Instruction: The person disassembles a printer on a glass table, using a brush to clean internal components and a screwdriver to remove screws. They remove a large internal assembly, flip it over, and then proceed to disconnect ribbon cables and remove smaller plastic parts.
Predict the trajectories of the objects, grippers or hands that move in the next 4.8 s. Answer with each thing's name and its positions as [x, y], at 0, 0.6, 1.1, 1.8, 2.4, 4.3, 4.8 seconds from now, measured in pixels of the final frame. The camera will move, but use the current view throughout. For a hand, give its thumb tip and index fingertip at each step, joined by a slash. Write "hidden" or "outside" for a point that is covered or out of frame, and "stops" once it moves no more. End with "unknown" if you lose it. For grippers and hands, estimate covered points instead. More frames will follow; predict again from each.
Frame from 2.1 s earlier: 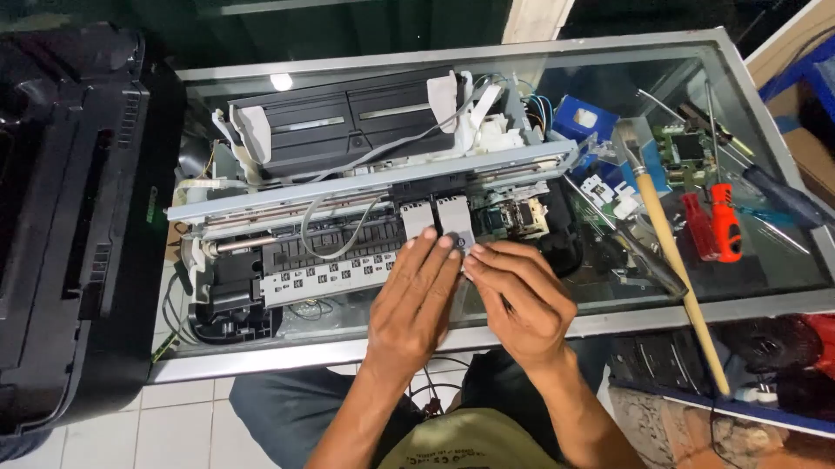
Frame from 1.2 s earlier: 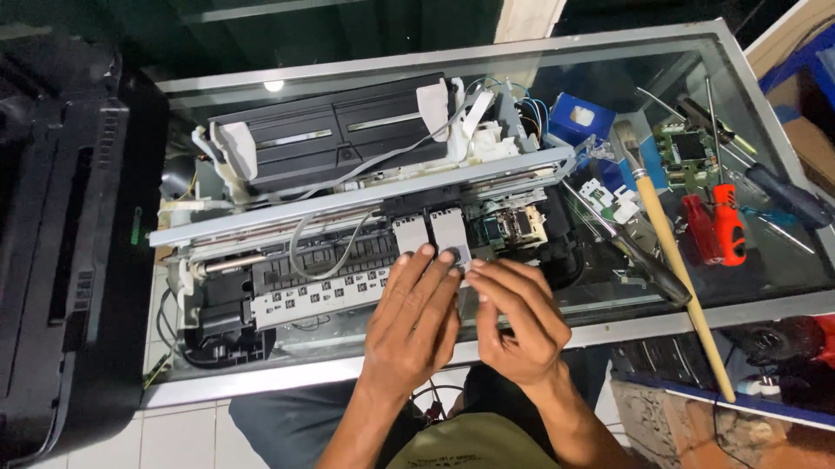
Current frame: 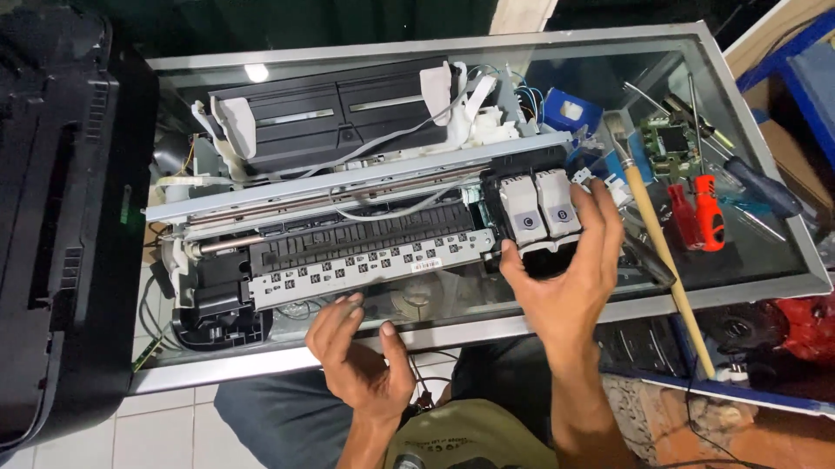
ink cartridge carriage: [539, 208] [353, 241] [252, 264] [531, 211] [338, 243] [219, 271] [219, 271]
wooden-handled brush: [656, 238] [656, 238] [656, 238] [656, 238] [656, 238] hidden [695, 188]
left hand: [384, 326]/[360, 316] [349, 369]/[310, 368] [309, 412]/[265, 376] [351, 366]/[333, 341] [335, 384]/[290, 358] [691, 242]/[685, 232] [422, 240]/[412, 214]
right hand: [513, 237]/[576, 189] [318, 305]/[358, 252] [226, 321]/[250, 284] [529, 245]/[543, 227] [363, 298]/[352, 272] unknown

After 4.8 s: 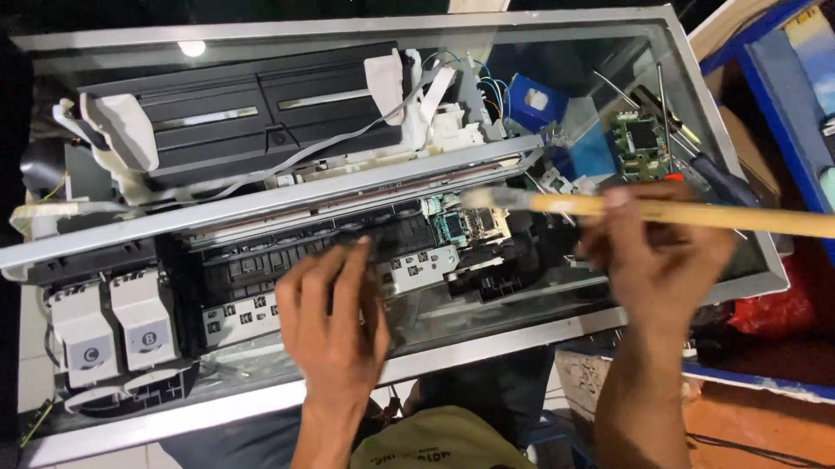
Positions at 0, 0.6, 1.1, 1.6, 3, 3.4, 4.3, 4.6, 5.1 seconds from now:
wooden-handled brush: [678, 212] [665, 229] [715, 242] [709, 249] [770, 220] [644, 195] [621, 193] stops
left hand: [377, 275]/[364, 246] [400, 268]/[389, 254] [397, 271]/[388, 255] [404, 272]/[390, 258] [409, 281]/[396, 268] [405, 283]/[392, 279] [401, 292]/[393, 295] [396, 301]/[393, 294] [282, 391]/[268, 363]
right hand: [614, 194]/[603, 202] [596, 205]/[592, 219] [653, 199]/[656, 231] [654, 209]/[654, 234] [718, 167]/[716, 163] [642, 186]/[614, 160] [656, 216]/[599, 169] [651, 211]/[607, 160] [547, 231]/[556, 192]

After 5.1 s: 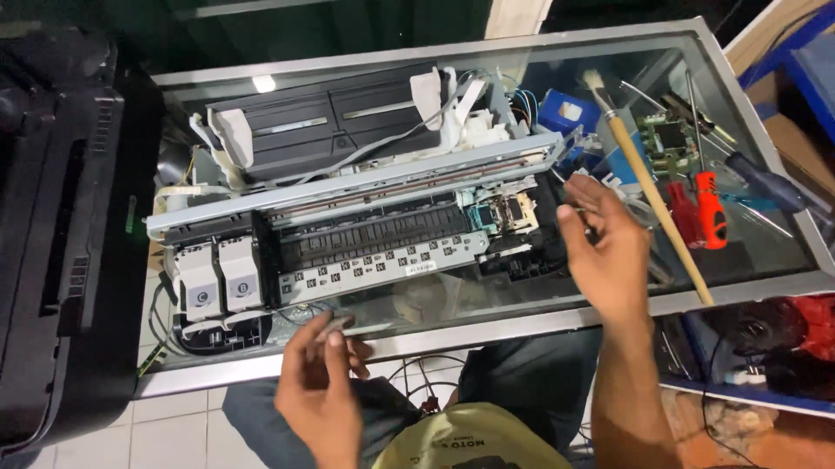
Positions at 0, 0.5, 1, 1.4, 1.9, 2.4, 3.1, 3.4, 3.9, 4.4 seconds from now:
printer internal assembly: [363, 206] [363, 206] [359, 204] [347, 194] [353, 205] [391, 194] [386, 180] stops
ink cartridge carriage: [219, 276] [219, 276] [203, 262] [179, 207] [175, 213] [218, 178] [228, 131] stops
left hand: [337, 334]/[326, 313] [345, 312]/[320, 298] [349, 305]/[319, 295] [307, 269]/[305, 273] [312, 267]/[290, 284] [340, 254]/[323, 255] [321, 225]/[307, 221] [320, 223]/[306, 230] [322, 230]/[308, 231] [325, 235]/[306, 229]
right hand: [569, 209]/[577, 175] [560, 212]/[554, 197] [551, 242]/[554, 223] [515, 289]/[529, 272] [516, 299]/[533, 276] [542, 304]/[556, 290] [510, 327]/[533, 302] [571, 290]/[568, 292] [533, 298]/[560, 258] [572, 161]/[577, 134]

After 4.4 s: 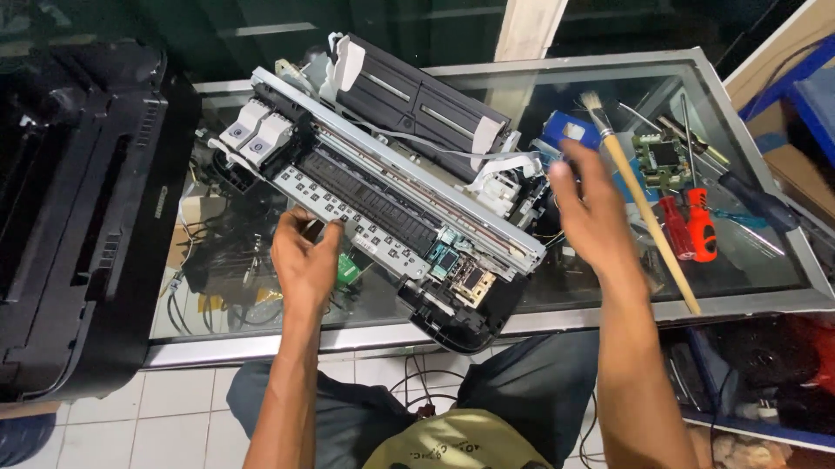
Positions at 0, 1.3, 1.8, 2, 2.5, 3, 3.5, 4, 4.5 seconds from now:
printer internal assembly: [388, 182] [371, 197] [372, 189] [373, 192] [353, 197] [346, 208] [346, 201] [371, 206] [371, 210]
ink cartridge carriage: [254, 134] [322, 56] [316, 55] [319, 58] [345, 53] [371, 61] [387, 62] [452, 95] [468, 110]
left hand: [334, 228]/[317, 223] [300, 162]/[300, 153] [367, 107]/[299, 123] [389, 116]/[318, 129] [359, 131]/[319, 119] [359, 151]/[323, 148] [365, 153]/[344, 137] [385, 173]/[400, 113] [387, 181]/[412, 136]
right hand: [561, 165]/[568, 143] [454, 313]/[483, 250] [470, 176]/[471, 188] [473, 182]/[474, 195] [417, 244]/[429, 229] [390, 312]/[422, 255] [429, 276]/[410, 264] [383, 327]/[387, 288] [372, 352]/[385, 298]

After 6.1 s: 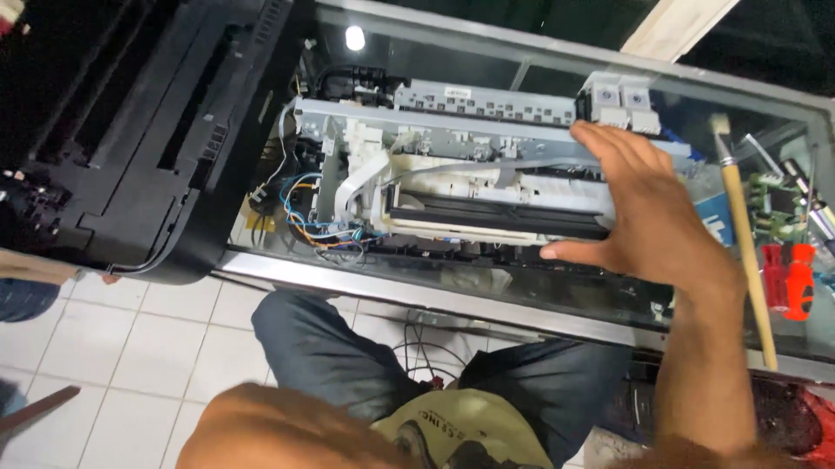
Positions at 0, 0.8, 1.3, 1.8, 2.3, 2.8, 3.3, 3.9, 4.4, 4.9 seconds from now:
ribbon cable with small green circuit boards: [282, 150] [282, 150] [282, 150] [257, 130] [257, 223] [404, 224] [620, 254] [527, 299] [506, 307] [508, 296]
left hand: outside/[737, 391] [263, 196]/[251, 193] [239, 180]/[222, 176] [198, 167]/[187, 157] [193, 231]/[192, 224] [320, 153]/[334, 138] [625, 207]/[667, 197] [487, 297]/[505, 277] [476, 311]/[478, 300] [476, 299]/[478, 281]
right hand: [541, 260]/[570, 127] [543, 262]/[563, 144] [543, 265]/[564, 144] [544, 266]/[559, 154] [571, 279]/[573, 145] [705, 312]/[638, 240] [745, 292]/[693, 257] [590, 325]/[584, 320] [558, 325]/[554, 317] [554, 307]/[554, 296]

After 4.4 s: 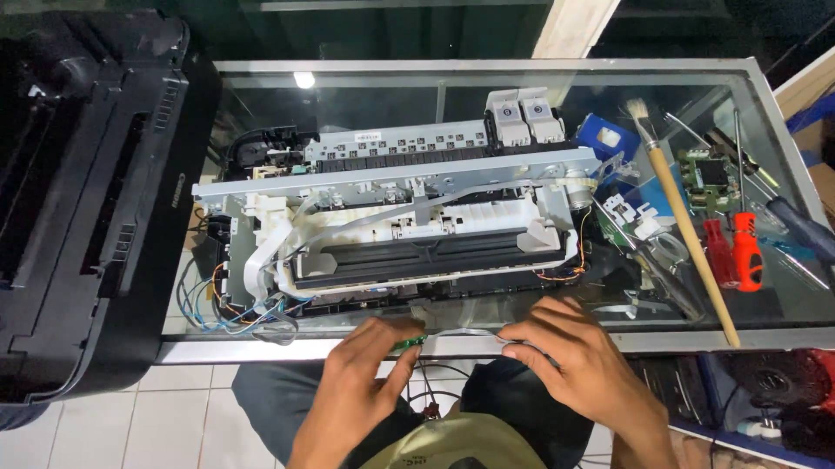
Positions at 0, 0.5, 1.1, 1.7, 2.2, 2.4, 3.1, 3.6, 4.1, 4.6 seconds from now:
ribbon cable with small green circuit boards: [459, 334] [465, 319] [482, 317] stops
small white plastic part: [646, 221] [646, 221] [646, 221] [646, 221] [646, 221] [655, 216] [614, 264] [491, 320] [475, 232] [522, 195]
left hand: [419, 349]/[421, 337] [425, 333]/[422, 315] [425, 328]/[419, 317] [544, 345]/[546, 338] [531, 340]/[530, 333] [532, 337]/[529, 332] [542, 376]/[542, 375] [492, 347]/[473, 312] [493, 262]/[467, 236] [405, 223]/[399, 203]
right hand: [505, 346]/[502, 338] [502, 327]/[501, 315] [550, 327]/[555, 318] [671, 216]/[663, 199] [659, 197]/[661, 185] [646, 210]/[652, 204] [627, 242]/[618, 233] [503, 302]/[498, 294] [481, 286]/[506, 225] [510, 207]/[525, 182]

